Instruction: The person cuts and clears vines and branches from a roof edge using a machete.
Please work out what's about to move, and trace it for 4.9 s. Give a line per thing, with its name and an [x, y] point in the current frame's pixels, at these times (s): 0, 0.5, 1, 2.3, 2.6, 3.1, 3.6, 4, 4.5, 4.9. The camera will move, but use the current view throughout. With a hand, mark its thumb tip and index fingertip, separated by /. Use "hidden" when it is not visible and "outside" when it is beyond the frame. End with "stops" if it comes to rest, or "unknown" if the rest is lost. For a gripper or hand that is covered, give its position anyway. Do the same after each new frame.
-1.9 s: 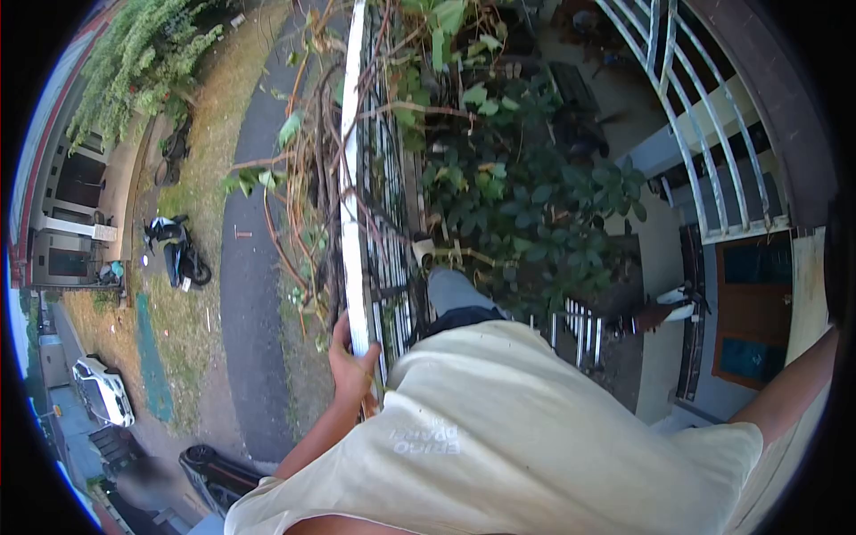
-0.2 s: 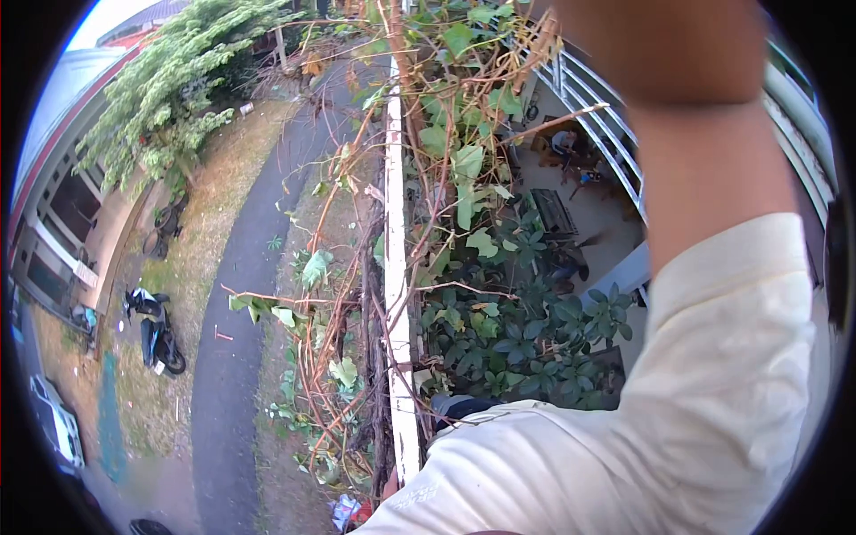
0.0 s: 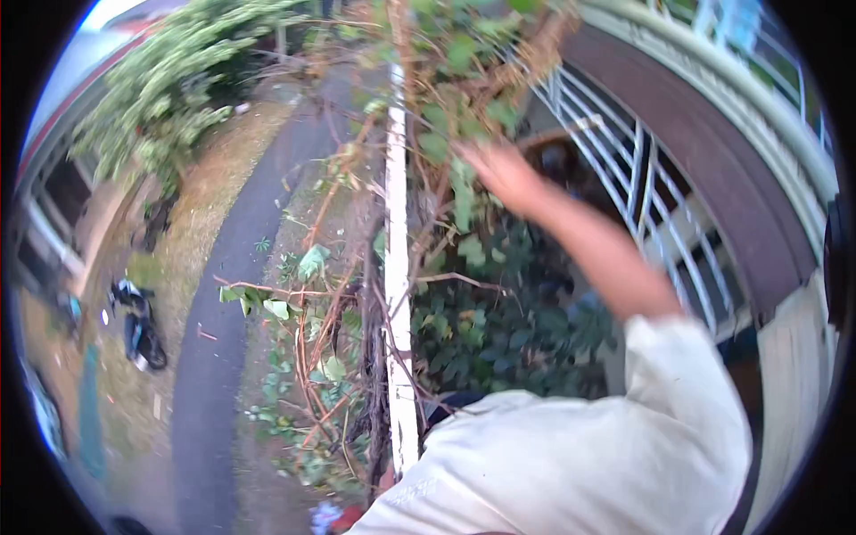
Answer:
machete with wooden handle: hidden [550, 338] [485, 88] hidden [416, 137] [333, 200] [341, 210] [360, 206] stops
left hand: [405, 473]/[379, 450] [407, 471]/[379, 451] [405, 466]/[375, 448] [419, 478]/[385, 461] [424, 482]/[385, 460] [423, 482]/[384, 459] [414, 449]/[387, 464] [393, 446]/[390, 465] [388, 446]/[386, 466] [388, 433]/[392, 461]
right hand: [470, 199]/[454, 188] [564, 364]/[556, 379] [506, 144]/[492, 150] [446, 115]/[442, 129] [419, 151]/[423, 161] [397, 211]/[390, 196] [384, 215]/[380, 203] [389, 213]/[387, 203] stops

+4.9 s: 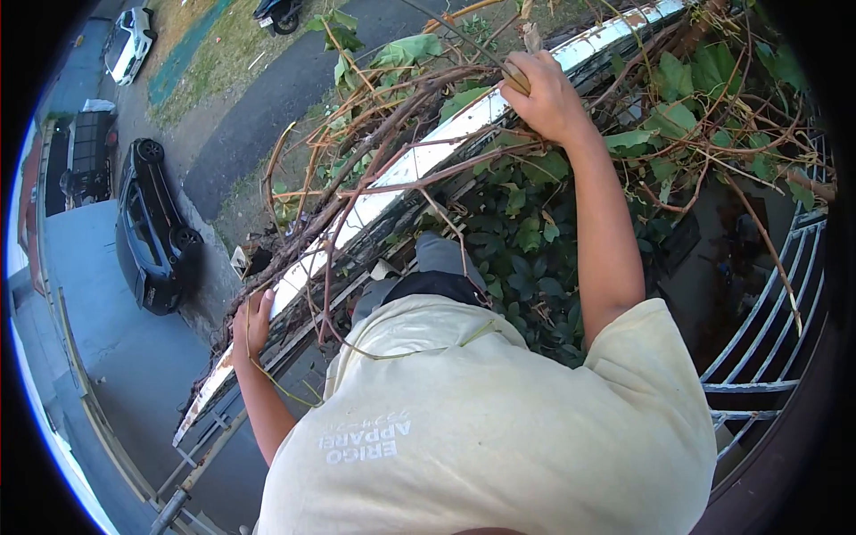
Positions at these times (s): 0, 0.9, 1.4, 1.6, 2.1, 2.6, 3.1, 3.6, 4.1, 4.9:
machete with wooden handle: [468, 40] [403, 5] [422, 41] [438, 42] [480, 46] [503, 55] [454, 33] [431, 27] outside outside
long reddish-brown vine branch: [428, 179] [428, 179] [428, 179] [428, 179] [428, 179] [428, 179] [428, 179] [517, 107] [500, 74] [529, 99]
left hand: [267, 289]/[262, 303] [277, 297]/[268, 303] [270, 293]/[266, 304] [267, 295]/[262, 298] [237, 284]/[243, 295] [460, 142]/[434, 117] [465, 141]/[443, 120] outside outside/[355, 6] [393, 54]/[394, 36]
right hand: [504, 87]/[515, 72] [509, 82]/[512, 69] [519, 79]/[514, 67] [520, 75]/[514, 61] [522, 74]/[524, 64] [533, 71]/[526, 63] [536, 75]/[529, 69] [531, 53]/[539, 60] outside outside

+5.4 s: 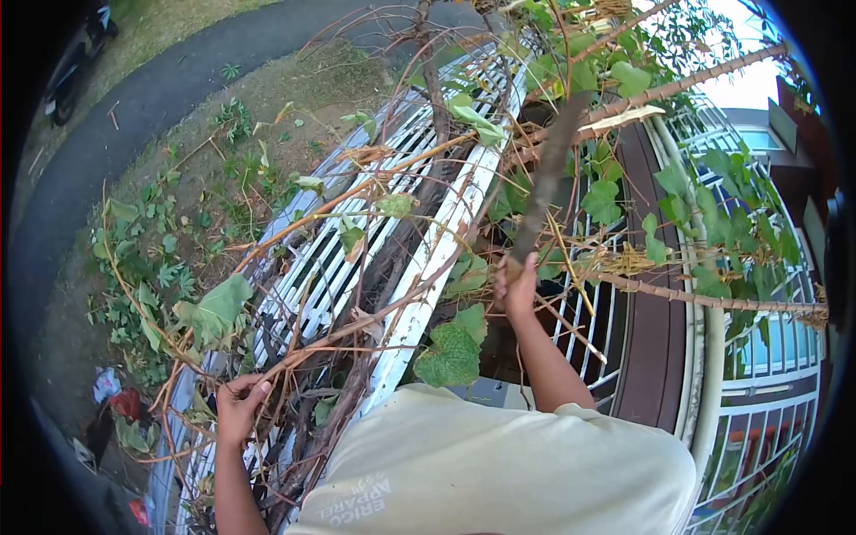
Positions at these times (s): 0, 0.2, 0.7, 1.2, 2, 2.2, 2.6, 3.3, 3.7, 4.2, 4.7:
machete with wooden handle: [548, 177] [499, 203] [517, 161] [504, 138] [482, 229] [497, 215] [476, 213] [564, 199] [475, 211] [467, 174] [497, 204]
long reddish-brown vine branch: [361, 322] [368, 318] [351, 318] [339, 306] [325, 292] [322, 289] [319, 285] [315, 279] [313, 272] [323, 275] [320, 285]
left hand: [267, 386]/[267, 383] [267, 385]/[269, 383] [251, 381]/[254, 375] [250, 379]/[249, 373] [237, 373]/[236, 363] [234, 374]/[231, 363] [231, 373]/[227, 363] [222, 376]/[221, 361] [223, 370]/[220, 358] [262, 373]/[259, 364] [250, 375]/[245, 363]
right hand: [528, 254]/[497, 270] [518, 255]/[492, 270] [520, 226]/[492, 250] [513, 208]/[483, 238] [481, 295]/[448, 313] [498, 279]/[469, 303] [482, 275]/[459, 302] [543, 261]/[506, 275] [484, 270]/[462, 300] [481, 226]/[471, 248] [524, 305]/[530, 305]

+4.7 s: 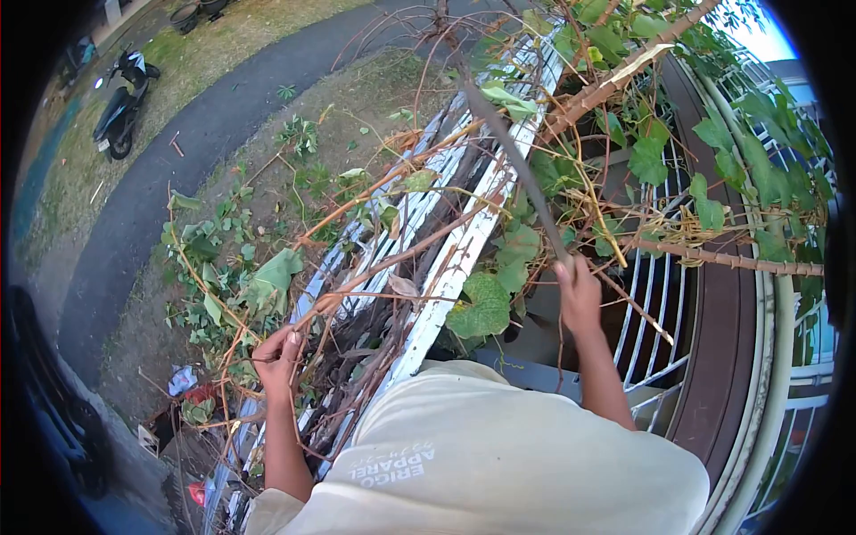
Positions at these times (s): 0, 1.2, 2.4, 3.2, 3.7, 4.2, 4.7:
machete with wooden handle: [519, 167] [520, 211] [568, 240] [443, 340] [467, 270] [389, 303] [433, 173]
long reddish-brown vine branch: [379, 269] [386, 265] [368, 266] [367, 268] [370, 246] [349, 213] [340, 201]
left hand: [292, 334]/[290, 325] [293, 338]/[292, 328] [293, 335]/[291, 326] [296, 335]/[293, 324] [280, 330]/[279, 321] [249, 330]/[248, 321] [256, 332]/[255, 326]
right hand: [557, 267]/[567, 269] [568, 262]/[591, 259] [624, 301]/[638, 306] [528, 366]/[562, 345] [528, 306]/[560, 296] [460, 337]/[492, 317] [506, 241]/[530, 246]

